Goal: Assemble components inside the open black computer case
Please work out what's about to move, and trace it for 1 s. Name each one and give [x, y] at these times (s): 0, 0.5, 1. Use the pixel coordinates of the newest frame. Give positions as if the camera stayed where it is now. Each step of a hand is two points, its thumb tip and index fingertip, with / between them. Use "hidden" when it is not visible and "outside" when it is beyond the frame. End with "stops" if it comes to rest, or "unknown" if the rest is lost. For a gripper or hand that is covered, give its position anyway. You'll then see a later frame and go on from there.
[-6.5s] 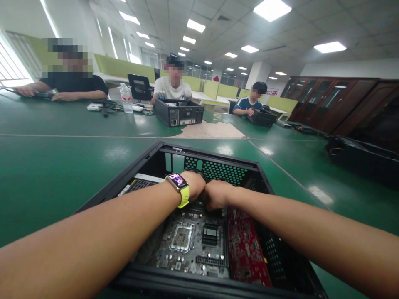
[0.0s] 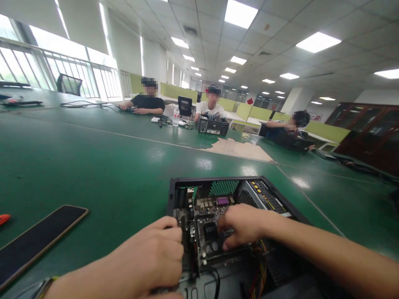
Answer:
open black computer case with colored cables: [234, 245] [227, 230] [227, 230]
left hand: [186, 292]/[176, 297] [209, 233]/[214, 229] [204, 246]/[213, 241]
right hand: [228, 246]/[223, 233] [236, 240]/[226, 231] [238, 243]/[229, 233]

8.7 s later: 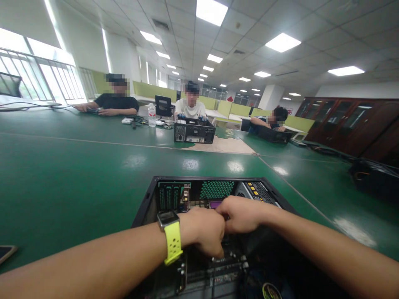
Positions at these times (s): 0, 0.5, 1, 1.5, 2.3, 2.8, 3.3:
left hand: [215, 259]/[209, 250] [218, 227]/[217, 228] [215, 202]/[215, 198] [193, 272]/[201, 258] [194, 276]/[198, 259] [198, 278]/[199, 260] unknown
right hand: [224, 231]/[221, 231] [229, 225]/[219, 208] [223, 216]/[214, 198] [237, 261]/[231, 251] [236, 271]/[228, 256] [233, 272]/[225, 253] [237, 274]/[225, 253]

